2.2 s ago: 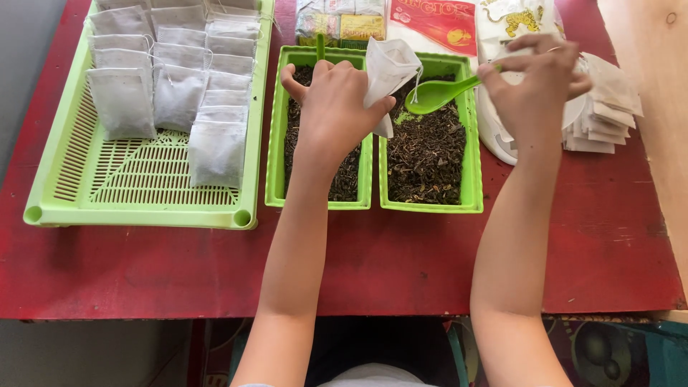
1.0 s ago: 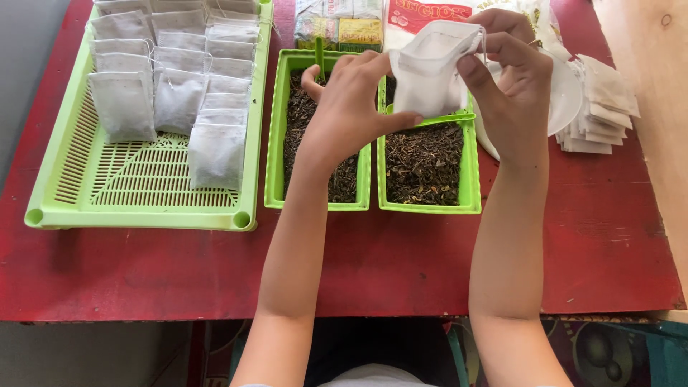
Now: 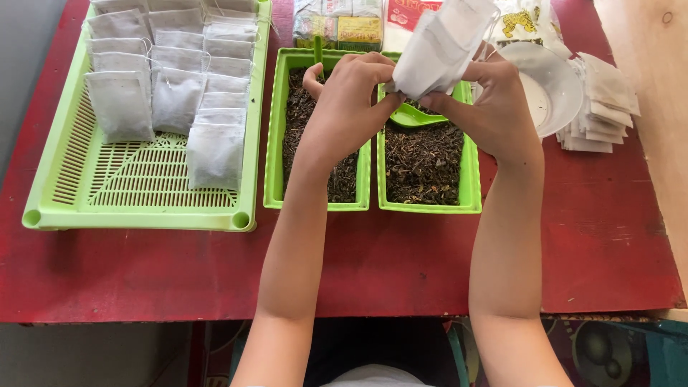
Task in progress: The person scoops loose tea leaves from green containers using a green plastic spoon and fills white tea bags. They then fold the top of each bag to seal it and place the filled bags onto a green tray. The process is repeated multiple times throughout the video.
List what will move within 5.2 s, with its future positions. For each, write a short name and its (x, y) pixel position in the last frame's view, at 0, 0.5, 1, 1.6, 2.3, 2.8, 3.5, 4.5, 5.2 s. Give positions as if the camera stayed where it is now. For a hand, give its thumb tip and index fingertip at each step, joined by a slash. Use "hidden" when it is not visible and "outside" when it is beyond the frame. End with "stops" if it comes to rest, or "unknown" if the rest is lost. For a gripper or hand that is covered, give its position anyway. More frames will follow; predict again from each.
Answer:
white drawstring tea bag: (441, 47) (436, 48) (428, 70) (421, 70) (438, 62) (549, 63) (536, 68) (532, 63) (528, 70)
left hand: (400, 96)/(404, 103) (425, 104)/(412, 102) (416, 86)/(412, 84) (397, 78)/(387, 85) (412, 61)/(411, 63) (523, 52)/(517, 59) (511, 53)/(515, 54) (505, 48)/(506, 34) (513, 51)/(514, 49)
right hand: (417, 97)/(421, 83) (421, 104)/(420, 86) (432, 81)/(434, 67) (425, 84)/(431, 81) (464, 49)/(472, 51) (587, 53)/(590, 56) (567, 67)/(569, 69) (572, 77)/(571, 70) (557, 66)/(561, 65)

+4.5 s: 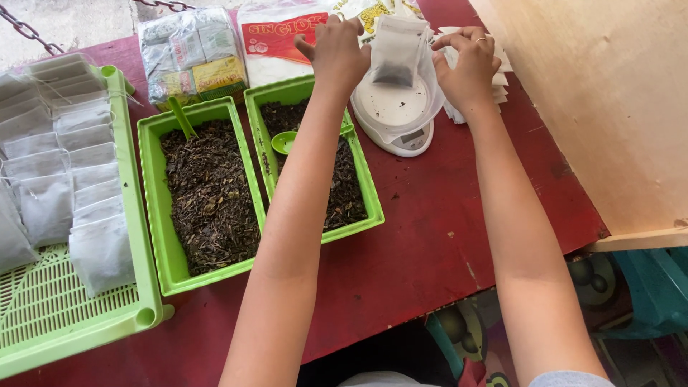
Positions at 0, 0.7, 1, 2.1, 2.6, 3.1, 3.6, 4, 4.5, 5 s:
white drawstring tea bag: (397, 54) (398, 59) (399, 59) (78, 146) (6, 255) (39, 233) stops
white drawstring tea bag: hidden hidden hidden hidden hidden hidden hidden (467, 60) (467, 60) (478, 47)
left hand: (366, 47)/(363, 33) (377, 47)/(377, 44) (375, 43)/(375, 45) (15, 161)/outside outside outside (71, 170)/(73, 170) (263, 88)/(264, 90) (438, 58)/(439, 62) (446, 80)/(454, 74)
right hand: (436, 56)/(432, 50) (421, 49)/(424, 46) (424, 48)/(428, 48) (91, 116)/(88, 76) (28, 242)/(38, 237) (65, 207)/(50, 186) (116, 173)/(113, 170) (302, 76)/(298, 75) (482, 58)/(478, 57) (466, 67)/(473, 59)

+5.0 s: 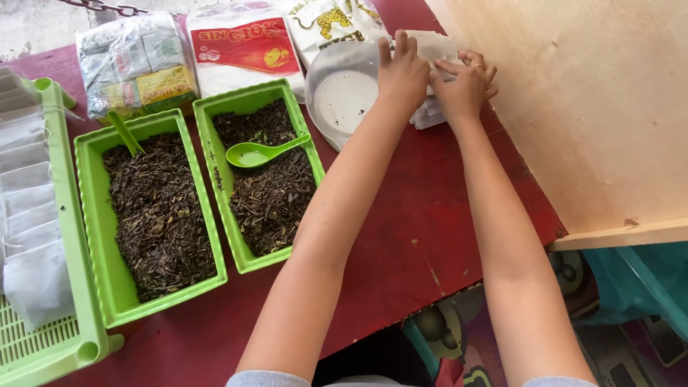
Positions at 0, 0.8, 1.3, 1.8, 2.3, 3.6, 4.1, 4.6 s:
white drawstring tea bag: (439, 52) (353, 41) (137, 112) (175, 177) (166, 188) (178, 179) (146, 181) (165, 180)
left hand: (411, 84)/(418, 78) (342, 23)/(337, 20) (137, 75)/(160, 68) (208, 171)/(210, 157) (180, 163)/(173, 159) (196, 157)/(159, 156) (169, 147)/(154, 154) (192, 159)/(167, 156)
right hand: (429, 71)/(436, 63) (364, 34)/(371, 23) (177, 101)/(168, 92) (181, 144)/(190, 127) (200, 159)/(211, 154) (190, 145)/(202, 138) (187, 141)/(172, 135) (202, 148)/(218, 141)

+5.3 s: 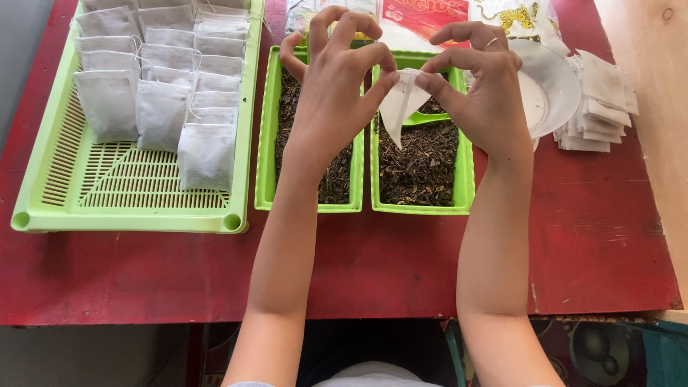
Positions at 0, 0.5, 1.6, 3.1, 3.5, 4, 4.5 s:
white drawstring tea bag: (399, 102) (402, 86) (434, 46) (408, 94) (405, 99) (372, 86) (380, 93)
left hand: (397, 75)/(387, 83) (410, 86)/(386, 74) (401, 66)/(394, 73) (396, 136)/(399, 114) (415, 142)/(403, 87) (356, 117)/(353, 104) (360, 115)/(361, 113)
right hand: (412, 76)/(420, 79) (425, 62)/(432, 62) (426, 64)/(426, 63) (424, 79)/(421, 88) (422, 81)/(426, 75) (470, 109)/(463, 97) (452, 123)/(452, 122)

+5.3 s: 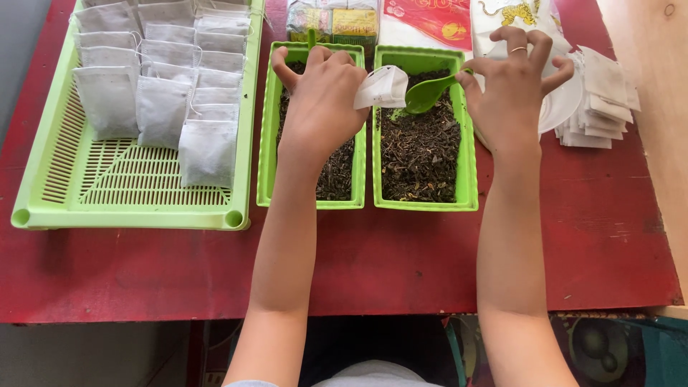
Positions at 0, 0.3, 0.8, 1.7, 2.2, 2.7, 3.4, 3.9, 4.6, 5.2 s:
white drawstring tea bag: (380, 88) (381, 94) (382, 95) (398, 92) (391, 76) (374, 69) (382, 80) (394, 102) (377, 76) (381, 75)
green plastic spoon: (436, 88) (434, 112) (451, 91) (462, 54) (497, 16) (441, 91) (454, 98) (484, 64) (479, 45) (425, 114)
left hand: (358, 105)/(361, 102) (361, 109)/(361, 104) (363, 114)/(362, 110) (402, 123)/(380, 112) (402, 93)/(383, 96) (378, 88)/(359, 94) (383, 101)/(361, 101) (394, 122)/(370, 124) (381, 92)/(362, 104) (383, 91)/(365, 95)
right hand: (458, 75)/(462, 74) (453, 99)/(458, 101) (480, 76)/(482, 72) (524, 49)/(523, 42) (579, 43)/(566, 32) (457, 78)/(463, 76) (491, 73)/(496, 69) (559, 38)/(555, 45) (538, 39)/(541, 44) (464, 99)/(473, 102)

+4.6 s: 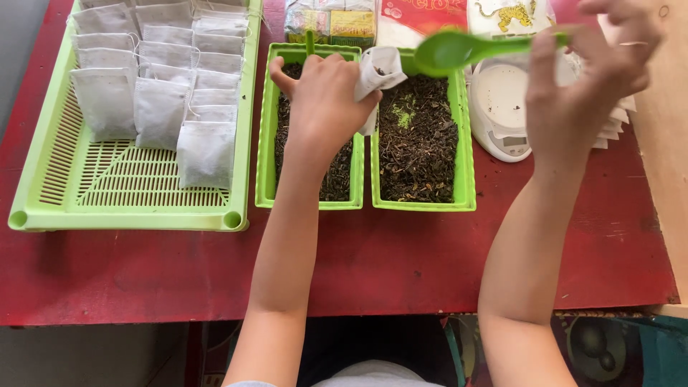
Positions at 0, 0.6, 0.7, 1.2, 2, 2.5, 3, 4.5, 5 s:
white drawstring tea bag: (376, 77) (380, 77) (383, 78) (414, 85) (423, 79) (429, 78) (429, 78) (434, 48) (434, 55)
green plastic spoon: (478, 48) (424, 115) stops
left hand: (380, 93)/(361, 105) (382, 93)/(364, 97) (387, 95)/(367, 98) (420, 113)/(396, 96) (398, 84)/(392, 88) (402, 79)/(393, 84) (413, 63)/(412, 60) (410, 102)/(398, 106) (419, 99)/(387, 112)
right hand: (536, 41)/(538, 46) (462, 100)/(471, 103) (466, 91)/(472, 91) (447, 72)/(453, 70) (464, 64)/(470, 61) (477, 52)/(483, 51) (435, 86)/(432, 67) (433, 93)/(431, 86) (422, 114)/(425, 100)

